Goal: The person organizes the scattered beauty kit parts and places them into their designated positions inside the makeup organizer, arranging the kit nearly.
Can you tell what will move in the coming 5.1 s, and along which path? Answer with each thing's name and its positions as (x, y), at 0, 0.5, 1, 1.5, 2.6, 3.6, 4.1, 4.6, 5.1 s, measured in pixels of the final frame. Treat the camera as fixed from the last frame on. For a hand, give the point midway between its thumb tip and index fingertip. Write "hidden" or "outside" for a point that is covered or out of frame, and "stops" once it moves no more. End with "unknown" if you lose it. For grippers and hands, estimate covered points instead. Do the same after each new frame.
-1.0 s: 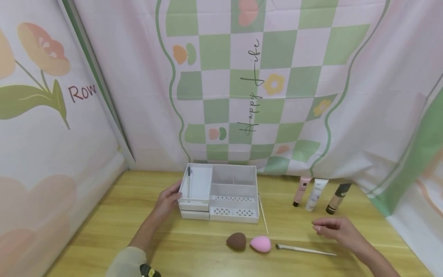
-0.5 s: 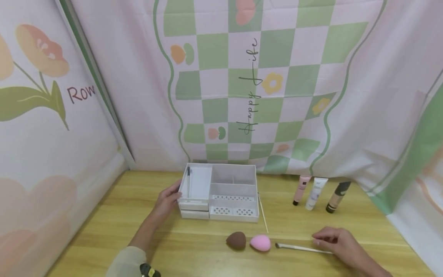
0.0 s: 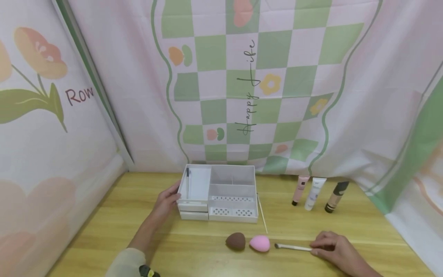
white makeup brush with dark bristles: (304, 249) (304, 249) (304, 243) (299, 228) (274, 201) (244, 186) (236, 185) (232, 185) (230, 185)
right hand: (319, 248) (319, 251) (320, 246) (316, 233) (291, 204) (261, 189) (252, 188) (248, 187) (245, 189)

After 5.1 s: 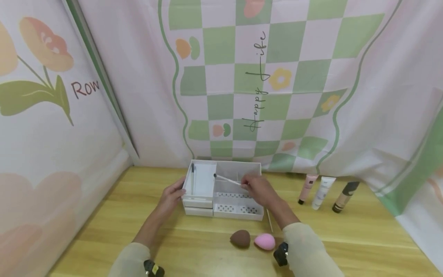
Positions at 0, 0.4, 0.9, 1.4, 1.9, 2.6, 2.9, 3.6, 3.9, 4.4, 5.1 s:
white makeup brush with dark bristles: (235, 182) (236, 183) (236, 186) (236, 192) (235, 191) (235, 196) stops
right hand: (251, 186) (250, 187) (251, 189) (253, 198) (250, 196) (250, 189) (254, 184) (270, 184) (276, 188) (280, 202) (278, 213)

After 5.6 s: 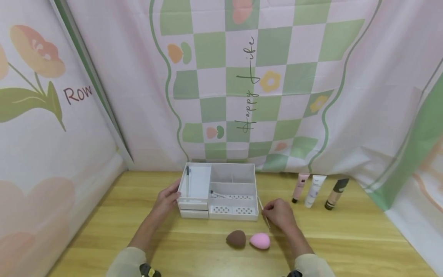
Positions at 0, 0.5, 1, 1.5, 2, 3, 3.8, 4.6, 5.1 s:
thin white makeup brush: (264, 212) (265, 213) (266, 214) (267, 214) (265, 209) (262, 197) (250, 191) (233, 185) (223, 183)
right hand: (273, 212) (273, 214) (274, 215) (274, 214) (274, 210) (270, 196) (260, 193) (243, 185) (233, 184)

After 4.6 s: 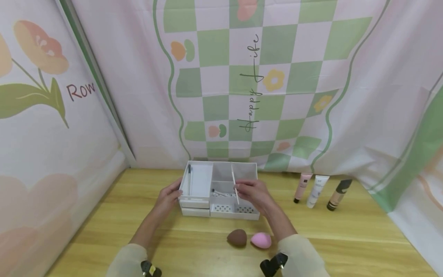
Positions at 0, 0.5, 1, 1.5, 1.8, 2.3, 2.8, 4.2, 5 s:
thin white makeup brush: (235, 185) (225, 182) (215, 177) (205, 176) (202, 178) stops
right hand: (245, 185) (235, 183) (225, 179) (215, 177) (212, 178) (212, 180) (212, 181) (210, 183) (230, 180)

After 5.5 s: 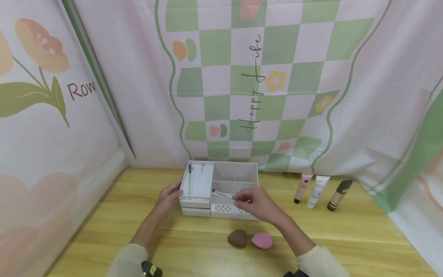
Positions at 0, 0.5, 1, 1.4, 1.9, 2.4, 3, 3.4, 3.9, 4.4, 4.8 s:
brown makeup sponge: (237, 238) (237, 238) (238, 236) (238, 236) (238, 229) (236, 217) (230, 202) (225, 202) (225, 206) stops
right hand: (243, 202) (250, 234) (252, 238) (252, 238) (252, 230) (249, 218) (242, 204) (238, 202) (237, 206) stops

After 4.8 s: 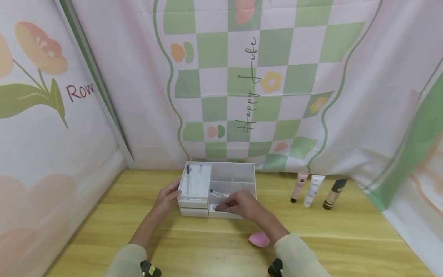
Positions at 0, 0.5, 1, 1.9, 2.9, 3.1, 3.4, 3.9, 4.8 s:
pink makeup sponge: (260, 240) (260, 240) (260, 240) (260, 240) (260, 239) (260, 239) (260, 239) (260, 238) (254, 221)
right hand: (236, 208) (240, 207) (251, 207) (269, 220) (271, 241) (272, 240) (273, 240) (272, 239) (266, 222)

